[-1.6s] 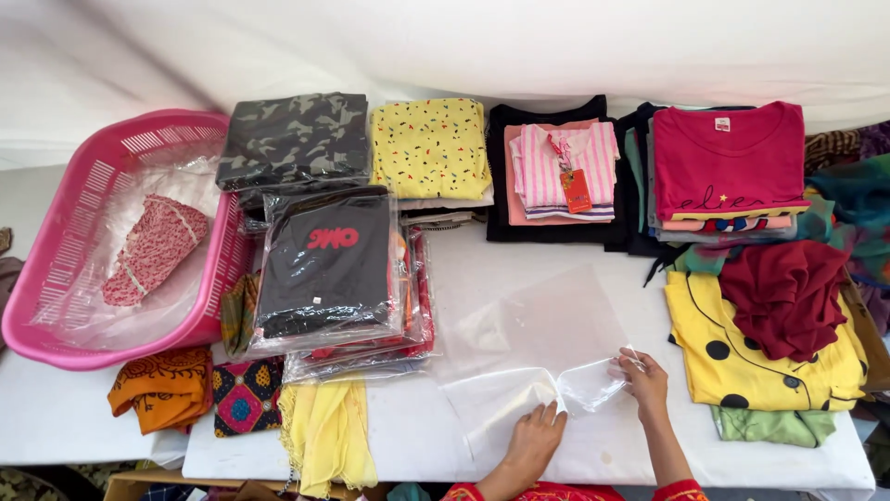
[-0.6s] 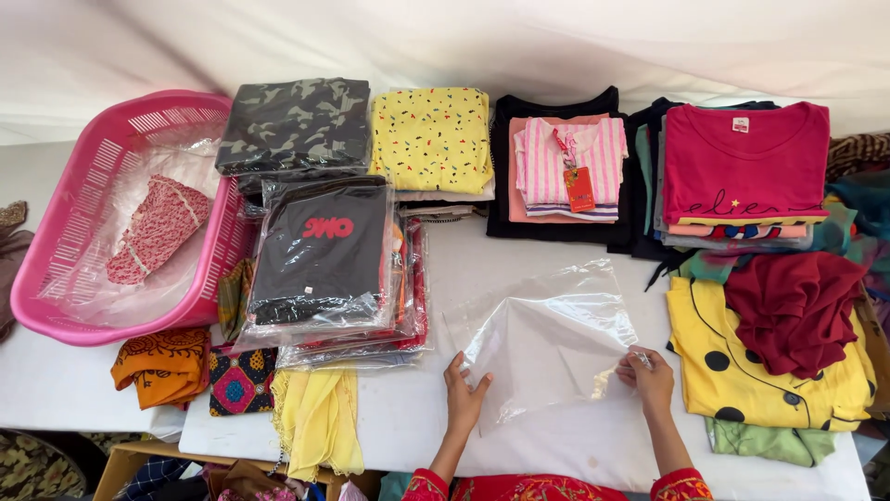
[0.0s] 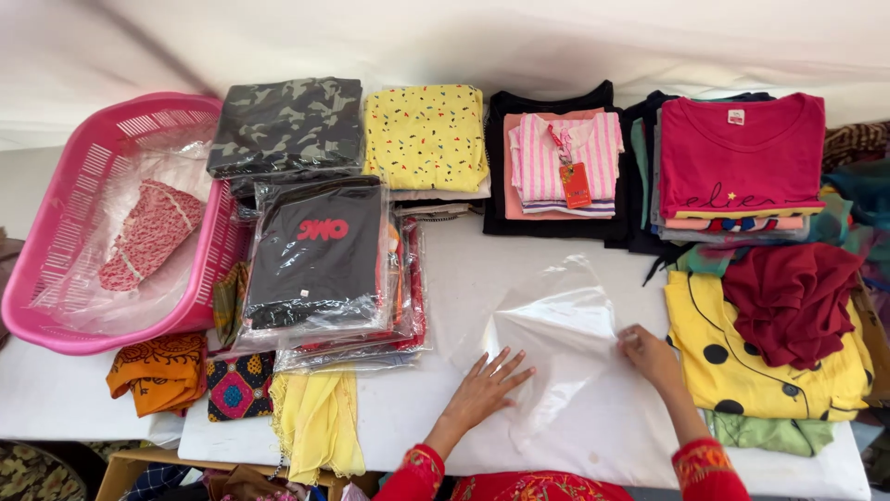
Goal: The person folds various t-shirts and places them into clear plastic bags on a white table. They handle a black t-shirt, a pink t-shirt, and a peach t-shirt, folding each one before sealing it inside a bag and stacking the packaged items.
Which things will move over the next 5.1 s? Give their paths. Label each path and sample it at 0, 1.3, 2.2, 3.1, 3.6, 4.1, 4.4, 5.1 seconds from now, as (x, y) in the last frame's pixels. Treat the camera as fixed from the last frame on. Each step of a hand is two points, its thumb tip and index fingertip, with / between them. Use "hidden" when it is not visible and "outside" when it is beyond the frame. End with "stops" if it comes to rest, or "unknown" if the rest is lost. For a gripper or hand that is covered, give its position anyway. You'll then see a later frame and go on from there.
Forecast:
clear plastic bag: (542, 348) (525, 346) (521, 338) (495, 326) (502, 331) (498, 330) (487, 319) (497, 331)
left hand: (507, 395)/(531, 364) (559, 434)/(553, 405) (557, 410)/(555, 379) (482, 316)/(463, 288) (444, 312)/(442, 290) (422, 316)/(421, 290) (420, 311)/(419, 292) (439, 328)/(439, 299)
right hand: (621, 342)/(623, 334) (499, 339)/(512, 290) (489, 317)/(489, 280) (485, 298)/(486, 264) (472, 321)/(471, 286) (466, 317)/(467, 280) (454, 309)/(456, 270) (500, 340)/(504, 314)

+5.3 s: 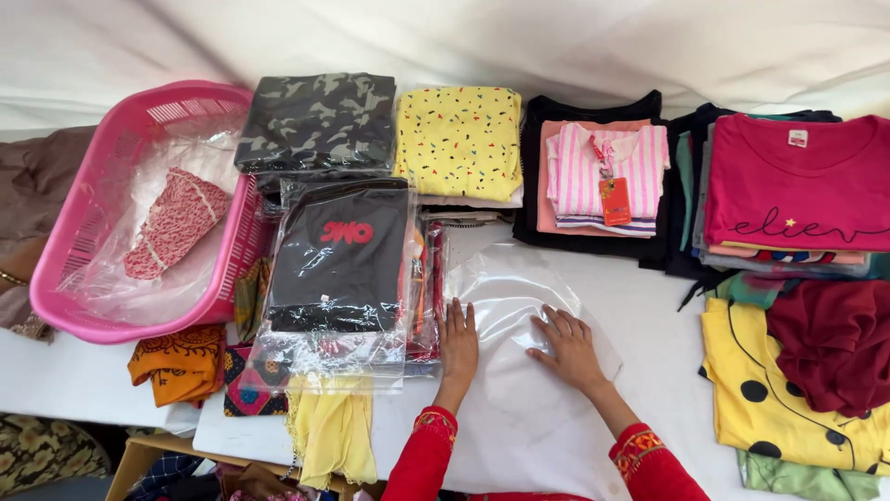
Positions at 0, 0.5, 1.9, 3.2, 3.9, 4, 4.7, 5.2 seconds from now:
clear plastic bag: (521, 337) (525, 337) (511, 314) (520, 321) (517, 320) stops
left hand: (465, 331)/(466, 304) (475, 335)/(470, 307) (462, 332)/(466, 307) (564, 370)/(552, 327) (566, 380)/(556, 335) stops
right hand: (529, 349)/(535, 316) (535, 358)/(539, 321) (562, 329)/(569, 314) (580, 365)/(581, 325) (587, 335)/(593, 307) (600, 329)/(608, 305) (724, 360)/(704, 348) (715, 252)/(727, 225)

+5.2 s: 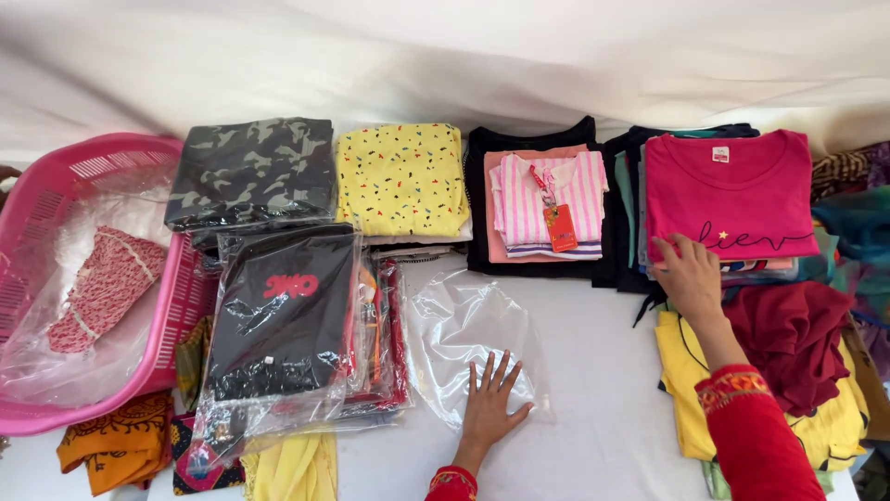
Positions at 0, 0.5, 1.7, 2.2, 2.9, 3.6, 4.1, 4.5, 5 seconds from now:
clear plastic bag: (473, 348) (476, 348) (472, 350) (470, 350) (471, 351) (472, 355) (472, 363) (475, 357) (482, 370)
magenta folded t-shirt with yellow layer: (730, 195) (727, 192) (756, 193) (753, 202) (694, 230) (582, 372) (518, 336) (490, 335) (492, 343)
left hand: (531, 406)/(519, 361) (530, 403)/(516, 359) (524, 406)/(512, 363) (524, 406)/(512, 362) (526, 407)/(513, 364) (569, 443)/(562, 399) (570, 453)/(562, 413) (467, 392)/(441, 370) (451, 357)/(445, 347)
right hand: (655, 267)/(663, 240) (715, 228)/(720, 220) (736, 236)/(741, 229) (747, 234)/(805, 238) (710, 257)/(721, 239) (581, 384)/(597, 372) (497, 336)/(501, 337) (500, 347)/(512, 324) (481, 361)/(467, 298)

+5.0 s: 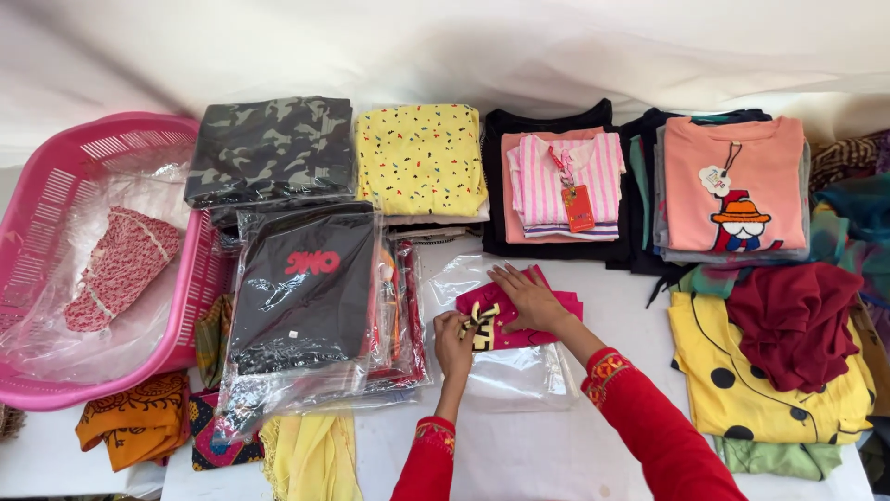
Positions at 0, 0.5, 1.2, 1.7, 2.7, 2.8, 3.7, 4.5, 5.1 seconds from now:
clear plastic bag: (503, 341) (497, 326) (505, 342) (503, 348) (503, 333) (506, 337) (517, 332) (523, 331) (515, 327)
magenta folded t-shirt with yellow layer: (517, 312) (542, 315) (643, 409) (641, 420) (610, 423) (610, 423) (586, 398) (586, 393) (576, 384)
left hand: (473, 328)/(467, 319) (488, 358)/(483, 345) (536, 420)/(535, 417) (543, 401)/(546, 374) (538, 366)/(541, 353) (535, 363)/(540, 350) (543, 361)/(550, 341) (553, 370)/(556, 346) (552, 372)/(556, 350)
right hand: (504, 331)/(490, 269) (529, 331)/(524, 290) (629, 410)/(643, 379) (626, 425)/(633, 392) (609, 449)/(595, 415) (615, 441)/(597, 413) (569, 405)/(548, 386) (565, 392)/(568, 376) (548, 388)/(546, 347)

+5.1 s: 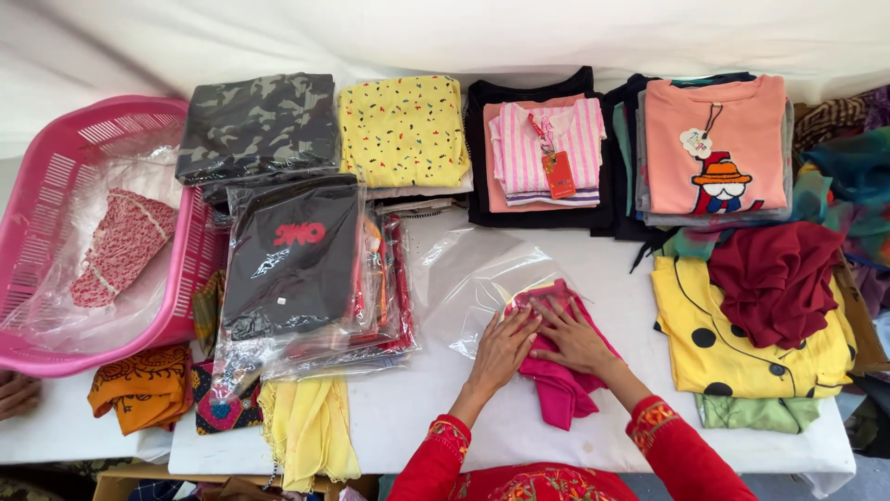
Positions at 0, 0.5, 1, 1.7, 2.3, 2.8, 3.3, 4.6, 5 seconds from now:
clear plastic bag: (498, 295) (493, 294) (487, 297) (503, 322) (501, 332) (502, 332) (510, 332) (544, 339) (551, 342)
magenta folded t-shirt with yellow layer: (559, 351) (532, 350) (521, 333) (557, 370) (529, 345) (513, 338) (521, 331) (536, 319) (554, 328)
left hand: (534, 337)/(538, 316) (531, 343)/(534, 323) (475, 372)/(466, 370) (506, 408)/(487, 393) (506, 410)/(486, 395) (504, 410)/(484, 398) (511, 411)/(491, 397) (532, 419)/(516, 394) (470, 342)/(459, 329)
right hand: (532, 355)/(531, 316) (501, 354)/(482, 325) (506, 317)/(492, 291) (532, 354)/(524, 322) (506, 385)/(490, 351) (490, 356)/(479, 317) (502, 327)/(498, 313) (519, 310)/(525, 273) (497, 319)/(495, 290)

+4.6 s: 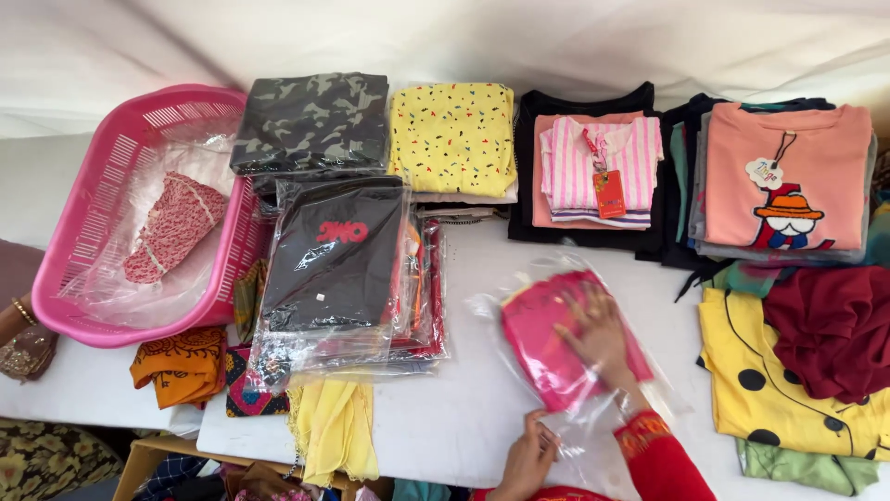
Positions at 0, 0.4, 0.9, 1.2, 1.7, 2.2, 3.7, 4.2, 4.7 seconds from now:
clear plastic bag: (577, 359) (584, 363) (588, 360) (587, 359) (585, 366) (588, 357) (551, 364) (556, 361) (571, 335)
magenta folded t-shirt with yellow layer: (570, 338) (588, 349) (575, 333) (577, 337) (570, 329) (569, 323) (550, 333) (555, 330) (569, 308)
left hand: (558, 440)/(544, 412) (500, 354)/(490, 339) (497, 325)/(483, 314) (496, 324)/(489, 327) (496, 326)/(479, 316) (537, 386)/(507, 370) (492, 396)/(492, 390) (496, 396)/(496, 390) (499, 357)/(498, 347)
right hand: (553, 327)/(563, 290) (530, 333)/(530, 304) (513, 334)/(505, 307) (540, 348)/(543, 306) (572, 347)/(588, 308) (609, 439)/(611, 405) (681, 394)/(680, 389) (613, 409)/(617, 413) (654, 372)/(652, 364)

